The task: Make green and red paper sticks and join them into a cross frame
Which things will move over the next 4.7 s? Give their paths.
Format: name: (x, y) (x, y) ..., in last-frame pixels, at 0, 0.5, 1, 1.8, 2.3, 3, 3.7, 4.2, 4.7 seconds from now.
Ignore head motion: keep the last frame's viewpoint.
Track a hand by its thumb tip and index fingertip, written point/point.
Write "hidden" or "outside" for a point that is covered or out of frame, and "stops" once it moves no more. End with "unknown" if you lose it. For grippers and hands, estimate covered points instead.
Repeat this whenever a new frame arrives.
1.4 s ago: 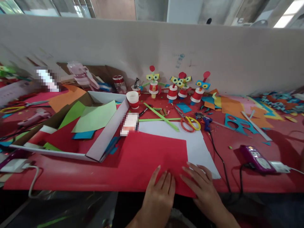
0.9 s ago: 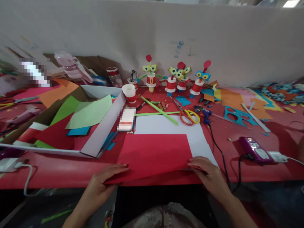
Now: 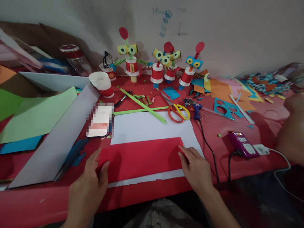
red paper sheet: (141, 159) (144, 158) (146, 156) (148, 156) (146, 157) (145, 158) (149, 160) (154, 159) (143, 119)
left hand: (106, 162)/(98, 148) (108, 160)/(105, 149) (106, 159)/(110, 151) (105, 161)/(110, 151) (122, 165)/(124, 149) (128, 173)/(118, 151) (111, 193)/(110, 170) (141, 165)/(139, 147) (140, 133)/(138, 119)
right hand: (182, 153)/(178, 146) (182, 149)/(178, 143) (180, 149)/(180, 141) (179, 150)/(179, 142) (172, 162)/(155, 154) (176, 184)/(171, 159) (183, 180)/(186, 156) (183, 151)/(186, 150) (168, 101)/(165, 88)

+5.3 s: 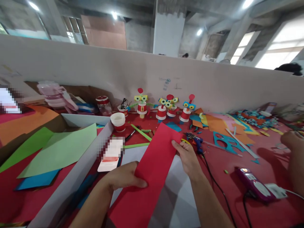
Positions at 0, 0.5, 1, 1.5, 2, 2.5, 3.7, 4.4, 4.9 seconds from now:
red paper sheet: (150, 174) (144, 150) (104, 129) (117, 136) (104, 132) (101, 134) (112, 130) (106, 126) (117, 127)
scissors with red and yellow handles: (185, 143) (185, 143) (177, 143) (175, 142) (163, 146) (171, 150) (151, 167) (150, 164) (152, 162)
left hand: (147, 187)/(151, 182) (148, 158)/(147, 154) (115, 137)/(111, 133) (124, 141)/(120, 134) (108, 134)/(103, 131) (108, 135)/(100, 132) (117, 134)/(110, 128) (112, 132)/(105, 126) (121, 134)/(115, 128)
right hand: (172, 141)/(168, 143) (158, 150)/(152, 150) (182, 149)/(179, 145) (183, 148)/(181, 140) (163, 154)/(162, 150) (173, 149)/(164, 147) (162, 155)/(144, 164) (166, 155)/(147, 169) (165, 153)/(147, 158)

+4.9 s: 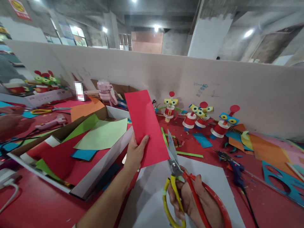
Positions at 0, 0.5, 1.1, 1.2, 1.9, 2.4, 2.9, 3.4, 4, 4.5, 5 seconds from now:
red paper sheet: (146, 127) (156, 133) (155, 136) (152, 137) (150, 139) (118, 119) (171, 181) (164, 145) (137, 134) stops
scissors with red and yellow handles: (181, 177) (185, 174) (189, 174) (186, 175) (186, 176) (194, 178) (200, 171) (196, 171) (181, 187) (190, 187) (186, 186)
left hand: (149, 134)/(144, 127) (155, 140)/(148, 131) (150, 139)/(151, 135) (147, 135)/(147, 133) (149, 136)/(150, 135) (137, 131)/(134, 129) unknown
right hand: (196, 171)/(171, 168) (200, 170)/(176, 160) (206, 171)/(178, 160) (201, 172)/(175, 160) (204, 172)/(174, 163) (207, 175)/(182, 175) (184, 182)/(184, 158) (181, 173)/(182, 162) (195, 178)/(168, 184) (204, 182)/(177, 187) unknown

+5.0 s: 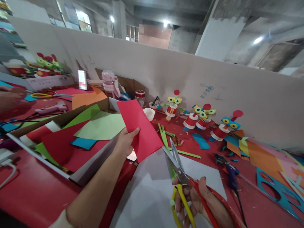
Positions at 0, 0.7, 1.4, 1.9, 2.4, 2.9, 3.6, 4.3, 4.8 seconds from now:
red paper sheet: (139, 129) (140, 126) (144, 127) (144, 128) (149, 131) (157, 138) (160, 143) (163, 154) (164, 157)
scissors with red and yellow handles: (184, 184) (179, 181) (179, 182) (182, 181) (180, 179) (183, 178) (190, 174) (188, 174) (201, 170)
left hand: (142, 127)/(139, 125) (140, 126)/(141, 129) (143, 127)/(144, 130) (144, 126)/(144, 127) (148, 129)/(149, 131) (155, 135)/(155, 136) (158, 136)/(158, 135) (162, 141)/(163, 141) (164, 143)/(163, 143)

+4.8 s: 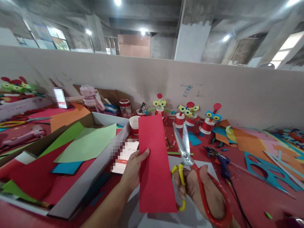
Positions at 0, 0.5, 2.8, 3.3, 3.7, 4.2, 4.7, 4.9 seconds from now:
red paper sheet: (155, 163) (153, 162) (176, 163) (160, 191) (146, 214) outside (158, 220) (157, 217)
scissors with red and yellow handles: (190, 168) (199, 168) hidden hidden (204, 173) stops
red paper half-sheet: hidden (171, 177) (99, 149) stops
left hand: (152, 149)/(153, 149) (150, 150)/(148, 147) (164, 165)/(162, 169) (163, 168)/(166, 164) outside outside (127, 214)/(124, 215) (130, 207)/(128, 205)
right hand: (202, 164)/(172, 166) (191, 165)/(193, 164) (203, 154)/(184, 155) unknown

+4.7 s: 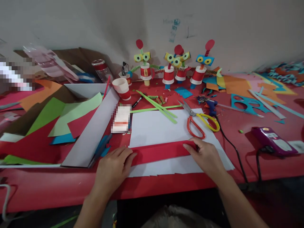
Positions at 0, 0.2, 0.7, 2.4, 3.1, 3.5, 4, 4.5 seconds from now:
red paper sheet: (159, 152) (158, 151) (158, 151) (154, 150) (154, 150) (152, 152) (155, 150) (160, 149)
left hand: (133, 153)/(132, 155) (135, 150)/(134, 150) (135, 152)/(132, 151) (156, 178)/(149, 152) (149, 178)/(141, 151) (148, 172)/(137, 151) (141, 172)/(142, 153) (137, 158)/(135, 150)
right hand: (185, 144)/(187, 147) (185, 143)/(186, 139) (186, 144)/(189, 141) unknown

